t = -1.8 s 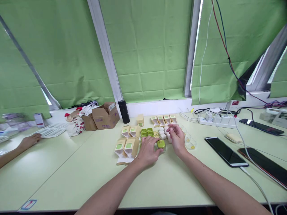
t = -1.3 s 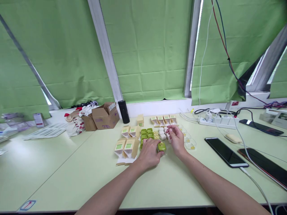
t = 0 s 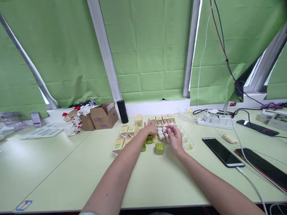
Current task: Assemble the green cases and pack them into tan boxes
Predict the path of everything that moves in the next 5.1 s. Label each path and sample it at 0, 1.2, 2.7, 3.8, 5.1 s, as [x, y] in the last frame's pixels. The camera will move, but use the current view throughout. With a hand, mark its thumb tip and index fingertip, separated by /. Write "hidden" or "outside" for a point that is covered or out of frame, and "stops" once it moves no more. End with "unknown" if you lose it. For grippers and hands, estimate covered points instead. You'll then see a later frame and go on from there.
small tan box with green label: [152, 121] [157, 120] [155, 140] [145, 127] [151, 134]
left hand: [158, 131]/[157, 127] [153, 146]/[157, 136] [146, 138]/[150, 132] [146, 135]/[143, 128] [146, 132]/[144, 129]
right hand: [168, 128]/[166, 128] [163, 126]/[162, 124] [162, 135]/[160, 126] [161, 134]/[160, 126] [159, 138]/[153, 130]

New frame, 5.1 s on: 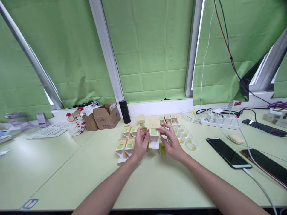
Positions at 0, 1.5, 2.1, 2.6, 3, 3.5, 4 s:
left hand: [149, 132]/[147, 129] [153, 137]/[151, 130] [153, 138]/[151, 130] [154, 139]/[153, 128] [159, 146]/[153, 127] [156, 140]/[151, 128] [154, 139]/[150, 129]

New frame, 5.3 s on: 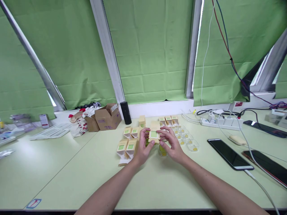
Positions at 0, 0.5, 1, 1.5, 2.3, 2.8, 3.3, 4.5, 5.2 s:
green-lidded clear case: [163, 151] [163, 151] [163, 151] [163, 151] [163, 151] [163, 151] [163, 151] [166, 147] [168, 146]
small tan box with green label: [154, 134] [155, 134] [155, 134] [156, 134] [155, 133] [154, 131] [155, 129] [155, 138] [159, 152]
right hand: [160, 141]/[157, 132] [160, 141]/[157, 132] [159, 140]/[157, 131] [160, 139]/[157, 131] [160, 138]/[157, 132] [159, 139]/[156, 131] [158, 142]/[158, 128] [165, 149]/[164, 146] [169, 143]/[165, 140]

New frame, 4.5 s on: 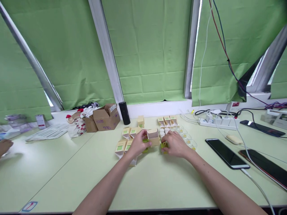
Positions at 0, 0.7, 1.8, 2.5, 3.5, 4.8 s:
green-lidded clear case: [164, 147] [166, 146] [166, 146] [166, 145] [163, 135] [158, 143]
small tan box with green label: [153, 139] [158, 152] stops
left hand: [153, 144]/[151, 134] [156, 152]/[155, 139] [149, 148]/[153, 136] stops
right hand: [163, 149]/[163, 146] [167, 143]/[163, 140] [164, 152]/[158, 140] [168, 149]/[166, 145] [166, 138]/[164, 130] [162, 145]/[158, 136]

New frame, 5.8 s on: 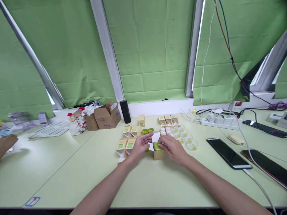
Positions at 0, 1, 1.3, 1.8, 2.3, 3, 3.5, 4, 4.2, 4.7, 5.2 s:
left hand: [151, 147]/[154, 135] [152, 146]/[155, 135] [151, 145]/[154, 134] [151, 145]/[153, 134] [156, 144]/[153, 135] stops
right hand: [161, 144]/[160, 147] [161, 145]/[158, 148] [166, 141]/[161, 141] [167, 141]/[164, 136] [166, 142]/[164, 135] [166, 143]/[163, 136] [163, 143]/[162, 136] [160, 142]/[161, 137] stops

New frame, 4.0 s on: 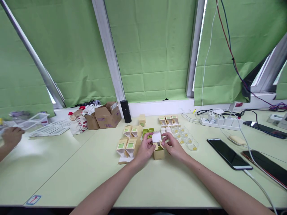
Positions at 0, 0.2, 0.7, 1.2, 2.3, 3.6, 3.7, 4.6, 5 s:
left hand: [159, 145]/[154, 135] [159, 145]/[154, 135] [160, 145]/[154, 135] [159, 145]/[154, 137] [156, 145]/[157, 143] [158, 147]/[159, 141] [159, 148]/[159, 141] [155, 143]/[157, 139] [154, 142]/[155, 139]
right hand: [161, 142]/[161, 137] [160, 143]/[161, 137] [160, 144]/[160, 137] [160, 143]/[160, 137] [164, 147]/[162, 146] [163, 146]/[163, 143] [163, 147]/[163, 143] [168, 148]/[164, 140] [162, 152]/[162, 144]

